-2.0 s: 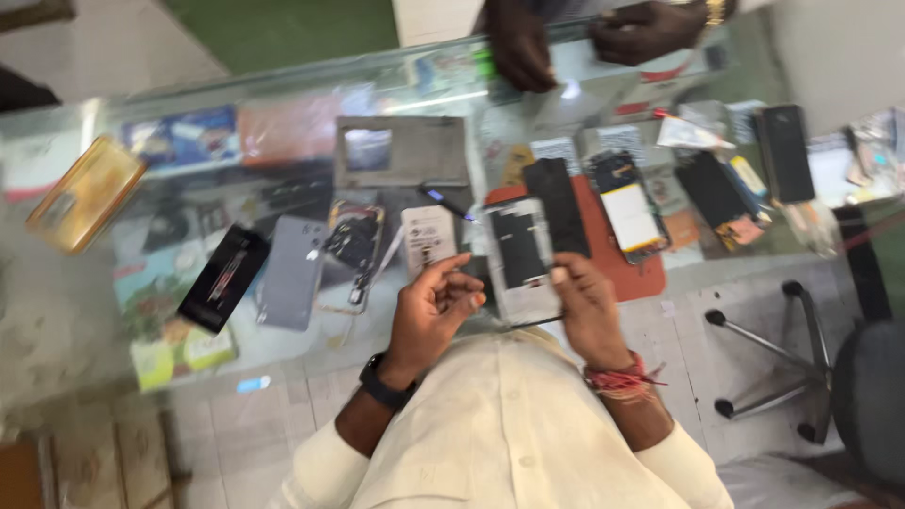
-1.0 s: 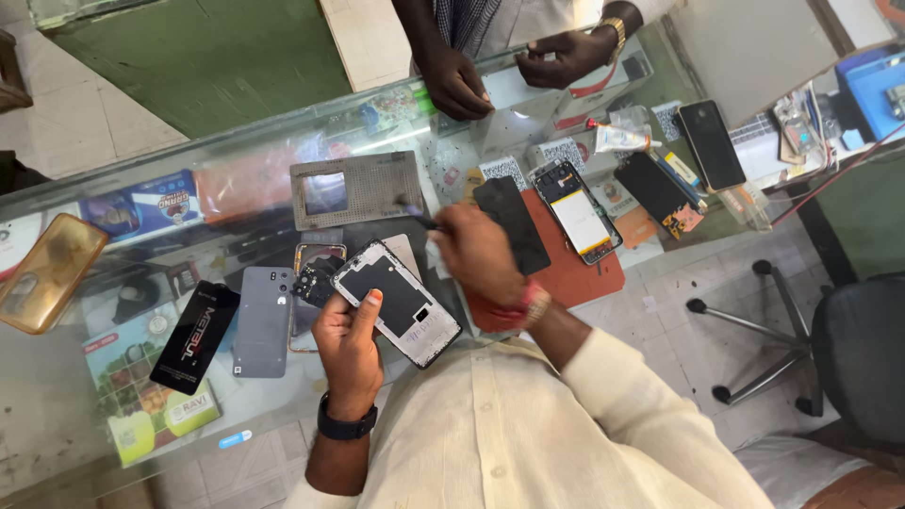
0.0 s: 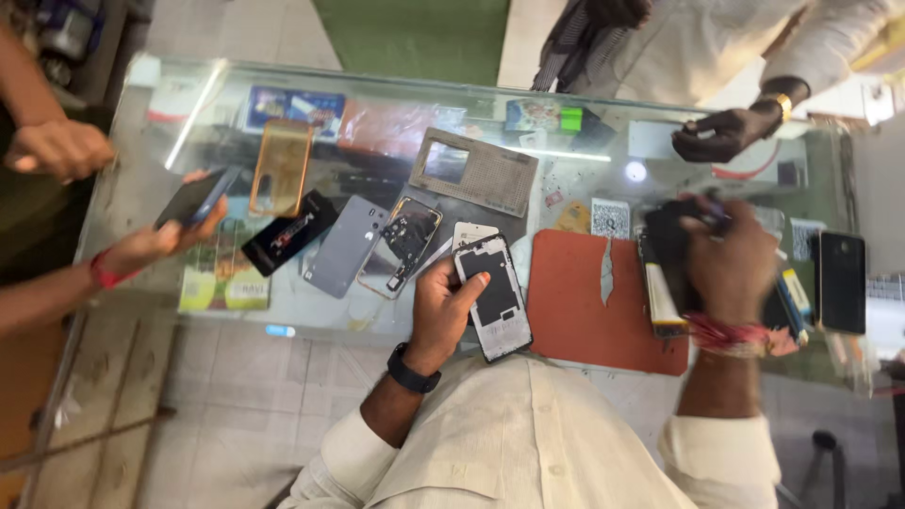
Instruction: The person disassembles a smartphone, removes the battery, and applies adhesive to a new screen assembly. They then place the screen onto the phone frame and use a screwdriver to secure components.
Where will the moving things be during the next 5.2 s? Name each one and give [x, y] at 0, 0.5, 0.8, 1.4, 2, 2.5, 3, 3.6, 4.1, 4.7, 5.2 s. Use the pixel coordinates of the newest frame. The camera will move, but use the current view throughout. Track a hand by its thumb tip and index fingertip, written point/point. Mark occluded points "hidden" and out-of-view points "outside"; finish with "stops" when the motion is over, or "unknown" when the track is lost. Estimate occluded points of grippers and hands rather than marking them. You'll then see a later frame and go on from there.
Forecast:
silver and black phone frame: [493, 297] [578, 310] [590, 323] [580, 321] stops
dark blue pen-shaped tool: [714, 215] [733, 262] [750, 303] [600, 280] [598, 284] [593, 292] [593, 298] [596, 297] [595, 296] [604, 293] [594, 292]
black rectangular sheet: [677, 257] [753, 287] stops
left hand: [484, 275]/[488, 266] [574, 284]/[564, 269] [581, 279]/[573, 289] [568, 284]/[564, 291] [567, 283]/[564, 291] [561, 283]/[560, 291] [562, 281]/[559, 290] [564, 283]/[564, 292] [559, 283]/[555, 295] stops
right hand: [686, 224]/[715, 213] [718, 240]/[710, 238] [724, 308]/[713, 298] [573, 275]/[576, 270] [573, 281]/[576, 276] [571, 280]/[577, 271] stops

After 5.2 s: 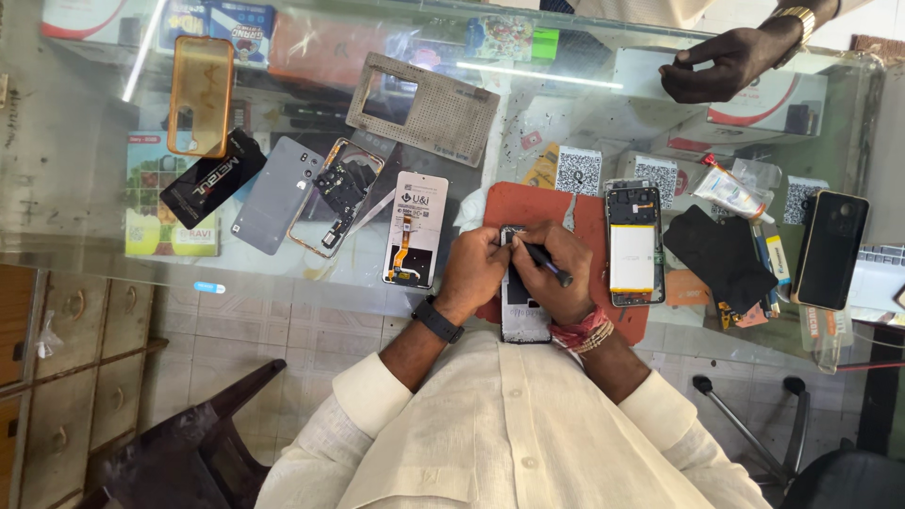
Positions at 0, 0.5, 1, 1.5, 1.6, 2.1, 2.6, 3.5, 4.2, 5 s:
dark blue pen-shaped tool: [543, 260] [546, 265] [547, 266] [535, 229] [534, 234] [588, 223] [562, 242] [557, 242] [560, 251] [558, 240]
left hand: [512, 245]/[504, 256] [511, 246]/[504, 253] [512, 245]/[507, 252] [516, 248]/[511, 253] [515, 247]/[509, 252] [520, 249]/[519, 246] [521, 249]/[510, 236] stops
right hand: [514, 241]/[524, 239] [519, 239]/[532, 241] [520, 241]/[532, 243] [539, 230]/[527, 214] [522, 234]/[513, 220] [565, 202]/[586, 225] [533, 238]/[537, 227] [523, 236]/[525, 229] [523, 247]/[528, 242] [525, 233]/[526, 226]

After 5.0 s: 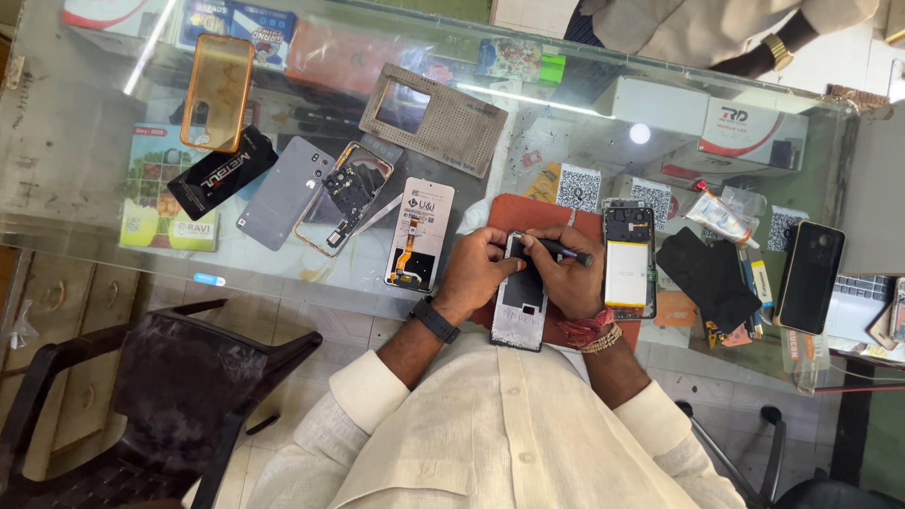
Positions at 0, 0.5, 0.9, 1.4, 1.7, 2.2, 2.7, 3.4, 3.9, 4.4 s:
silver and black phone frame: [520, 291] [521, 292] [521, 291] [514, 277] [521, 273] [502, 244] stops
dark blue pen-shaped tool: [559, 250] [560, 253] [569, 253] [587, 253] [628, 262] [595, 308] [579, 332] [573, 336] [562, 323] [564, 324]
left hand: [522, 264]/[512, 245] [523, 264]/[513, 246] [523, 265]/[511, 245] [513, 254]/[523, 231] [448, 207]/[505, 217] [504, 251]/[492, 215] [518, 258]/[493, 228] [513, 258]/[487, 228] stops
right hand: [528, 242]/[529, 236] [526, 248]/[530, 243] [535, 245]/[538, 242] [560, 232]/[563, 224] [579, 239]/[600, 236] [579, 278]/[581, 260] [559, 311]/[564, 305] [554, 312]/[560, 307] [545, 300]/[549, 295] [543, 297]/[548, 294]

